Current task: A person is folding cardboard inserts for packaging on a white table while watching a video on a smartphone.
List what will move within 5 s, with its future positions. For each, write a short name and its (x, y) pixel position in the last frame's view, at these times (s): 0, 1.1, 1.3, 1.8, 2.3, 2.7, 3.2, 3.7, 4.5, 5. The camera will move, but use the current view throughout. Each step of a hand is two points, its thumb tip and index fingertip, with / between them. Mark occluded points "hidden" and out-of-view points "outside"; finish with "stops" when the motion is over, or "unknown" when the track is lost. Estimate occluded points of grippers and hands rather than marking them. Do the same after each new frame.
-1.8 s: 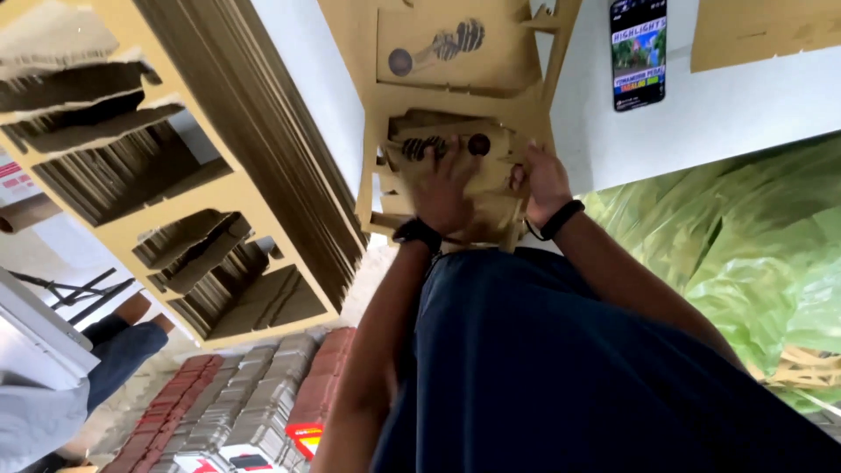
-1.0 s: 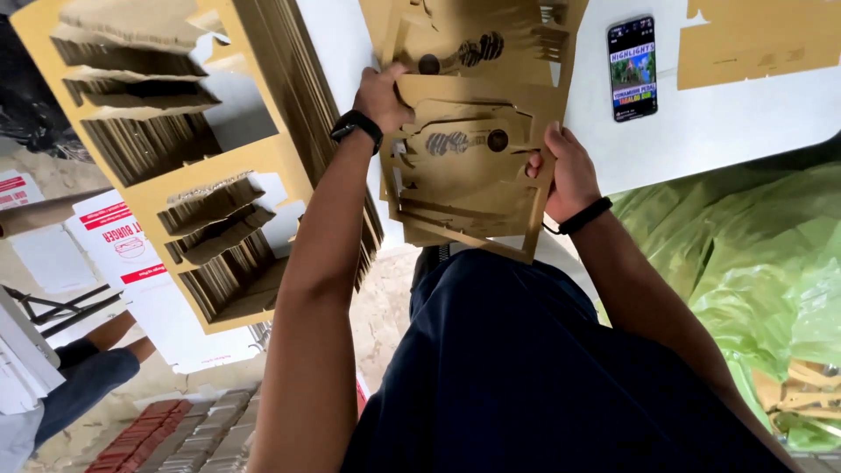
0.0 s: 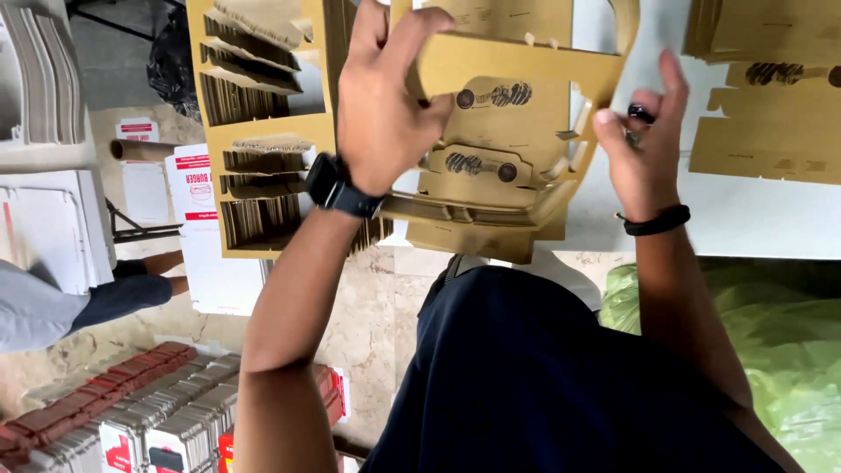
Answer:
die-cut cardboard waste frame: (519, 63) (163, 111) (109, 147) (125, 98) (283, 128) (286, 124) (265, 124) stops
bunch of cut-out cardboard box blanks: (480, 197) (480, 197) (480, 197) (480, 197) (480, 197) (480, 197) (480, 197) (499, 216) (488, 213) (583, 148)
right hand: (598, 116)/(651, 63) (230, 132)/(196, 96) (222, 153)/(194, 114) (228, 113)/(193, 67) (314, 141)/(328, 105) (319, 142)/(335, 105) (385, 148)/(400, 130) (531, 243)/(556, 240) (538, 245)/(541, 233) (653, 204)/(664, 189)

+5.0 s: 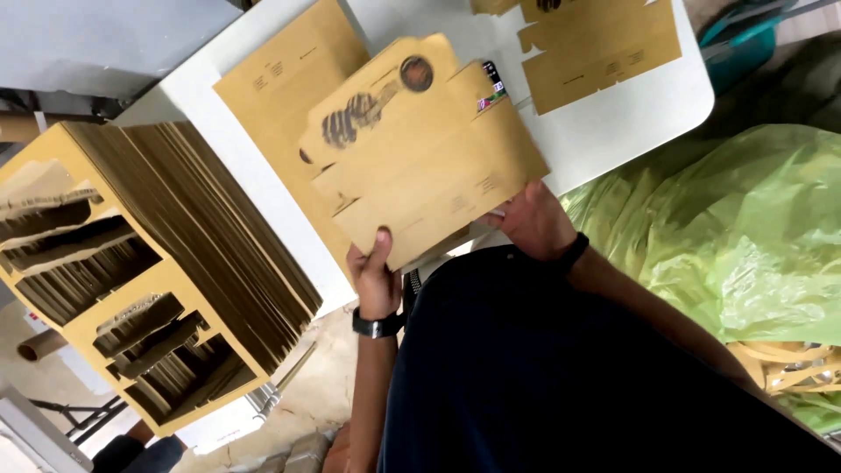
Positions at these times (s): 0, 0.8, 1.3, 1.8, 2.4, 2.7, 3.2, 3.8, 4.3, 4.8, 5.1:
bunch of cut-out cardboard box blanks: (420, 160) outside outside outside outside hidden hidden hidden hidden hidden hidden
bunch of printed brown cardboard sheets: (292, 131) (292, 131) (292, 131) (292, 131) (292, 131) (292, 131) (292, 131) (292, 131) (292, 131) (341, 153) (344, 155)
left hand: (383, 225)/(375, 207) (401, 193)/(407, 182) (376, 211)/(382, 201) (361, 226)/(359, 219) (376, 275)/(353, 276) (368, 275)/(351, 272) (353, 281)/(340, 270) (350, 281)/(341, 269) (355, 272)/(348, 266) (361, 272)/(356, 270) (353, 267)/(349, 264)
right hand: (502, 183)/(505, 163) outside outside outside (471, 211)/(472, 197) (439, 238)/(445, 209) outside outside (447, 243)/(463, 210) (442, 243)/(461, 210) (441, 239)/(460, 208)

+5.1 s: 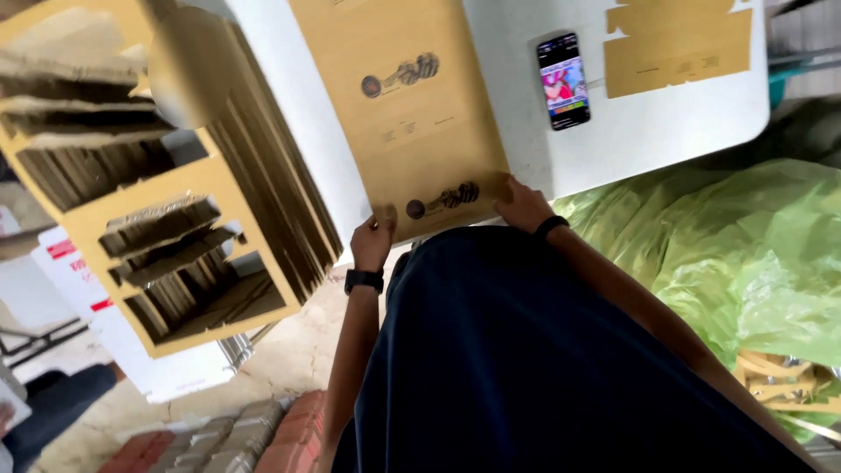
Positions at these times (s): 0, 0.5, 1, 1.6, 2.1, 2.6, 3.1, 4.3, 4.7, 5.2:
bunch of printed brown cardboard sheets: (405, 96) (407, 96) (401, 97) (388, 59) (381, 50) (380, 46) (373, 27) (416, 89) (414, 106) (410, 108)
left hand: (391, 215)/(380, 214) (387, 201)/(388, 197) (338, 184)/(356, 177) (315, 54)/(318, 72) (321, 52)/(303, 62) (324, 39)/(306, 59) (324, 40)/(312, 55) (306, 155)/(337, 151) (376, 193)/(365, 184) (404, 255)/(372, 201)
right hand: (488, 202)/(506, 177) (532, 166)/(529, 163) (491, 108)/(488, 103) outside outside (393, 18)/outside (378, 33)/outside (527, 78)/(500, 96) (483, 151)/(481, 145) (502, 217)/(504, 172)

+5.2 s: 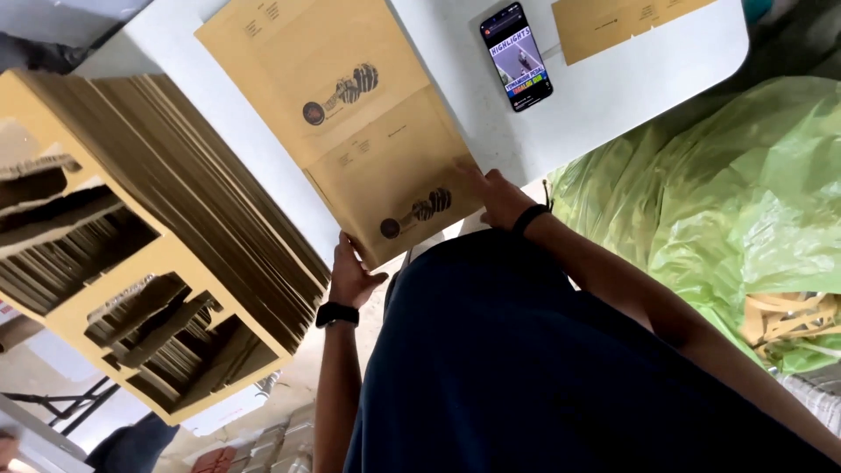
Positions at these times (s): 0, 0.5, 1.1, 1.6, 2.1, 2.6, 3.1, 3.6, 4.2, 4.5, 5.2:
left hand: (387, 274)/(344, 226) (383, 259)/(345, 231) (371, 230)/(361, 228) (366, 241)/(359, 244) (367, 237)/(360, 239) (369, 229)/(358, 236) (370, 227)/(360, 236) (354, 228)/(348, 229) (359, 233)/(346, 234) (362, 236)/(349, 233) (334, 195)/(332, 205)
right hand: (476, 220)/(469, 172) (482, 210)/(465, 168) (394, 217)/(407, 219) (359, 248)/(377, 250) (368, 236)/(377, 240) (375, 232)/(384, 238) (373, 233)/(386, 238) (379, 232)/(392, 236) (381, 233)/(385, 236) (370, 235)/(376, 239) (341, 180)/(356, 193)

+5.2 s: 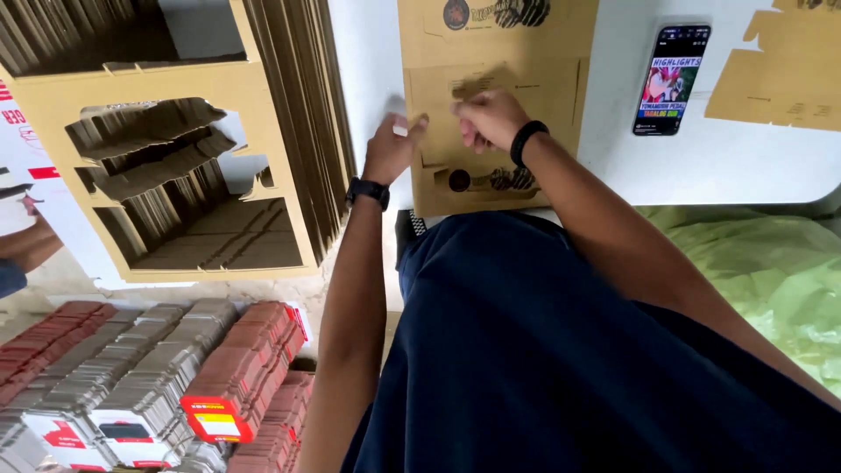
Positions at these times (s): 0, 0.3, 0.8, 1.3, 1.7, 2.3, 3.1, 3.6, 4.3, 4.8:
bunch of printed brown cardboard sheets: (497, 60) (501, 60) (497, 61) (492, 58) (493, 61) (495, 67) (486, 76) (493, 70) stops
left hand: (427, 119)/(409, 127) (424, 107)/(407, 113) (425, 102)/(406, 109) (417, 106)/(403, 110) (421, 108)/(405, 113) (438, 143)/(421, 169) (432, 149)/(416, 170) (431, 156)/(413, 172) (427, 149)/(411, 150) (432, 147)/(418, 140)
right hand: (456, 110)/(463, 133) (449, 121)/(456, 139) (434, 117)/(448, 135) (438, 112)/(446, 127) (442, 120)/(446, 131) (436, 161)/(458, 174) (432, 154)/(456, 168) (435, 163)/(452, 172) (441, 155)/(448, 170) (423, 130)/(445, 152)

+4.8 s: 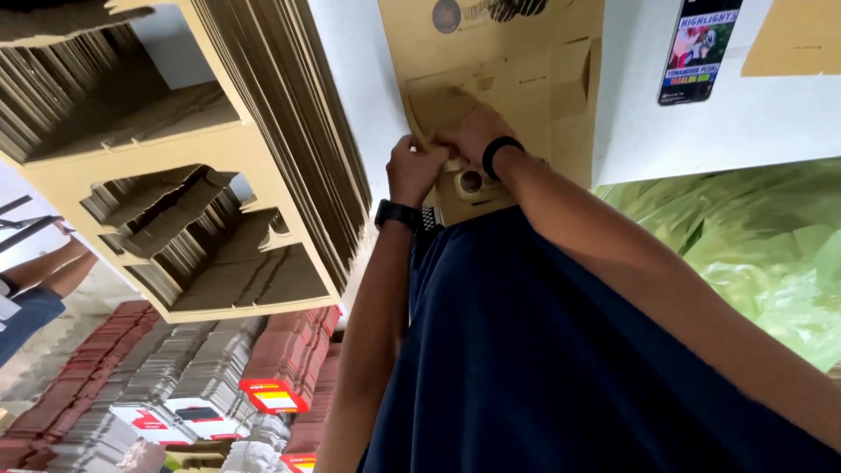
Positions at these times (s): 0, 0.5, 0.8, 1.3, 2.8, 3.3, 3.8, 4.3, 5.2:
left hand: (444, 159)/(427, 148) (425, 143)/(420, 149) (438, 147)/(430, 149) (419, 130)/(412, 139) (571, 109)/(506, 39) (578, 146)/(527, 66) (542, 169)/(546, 83) (551, 176)/(545, 79) (604, 195)/(612, 160)
right hand: (432, 141)/(457, 160) (452, 171)/(466, 169) (459, 163)/(466, 169) (447, 172)/(451, 178) (555, 152)/(559, 159) (581, 155)/(576, 163) (563, 164)/(556, 158) (553, 162)/(547, 165) (564, 140)/(582, 142)

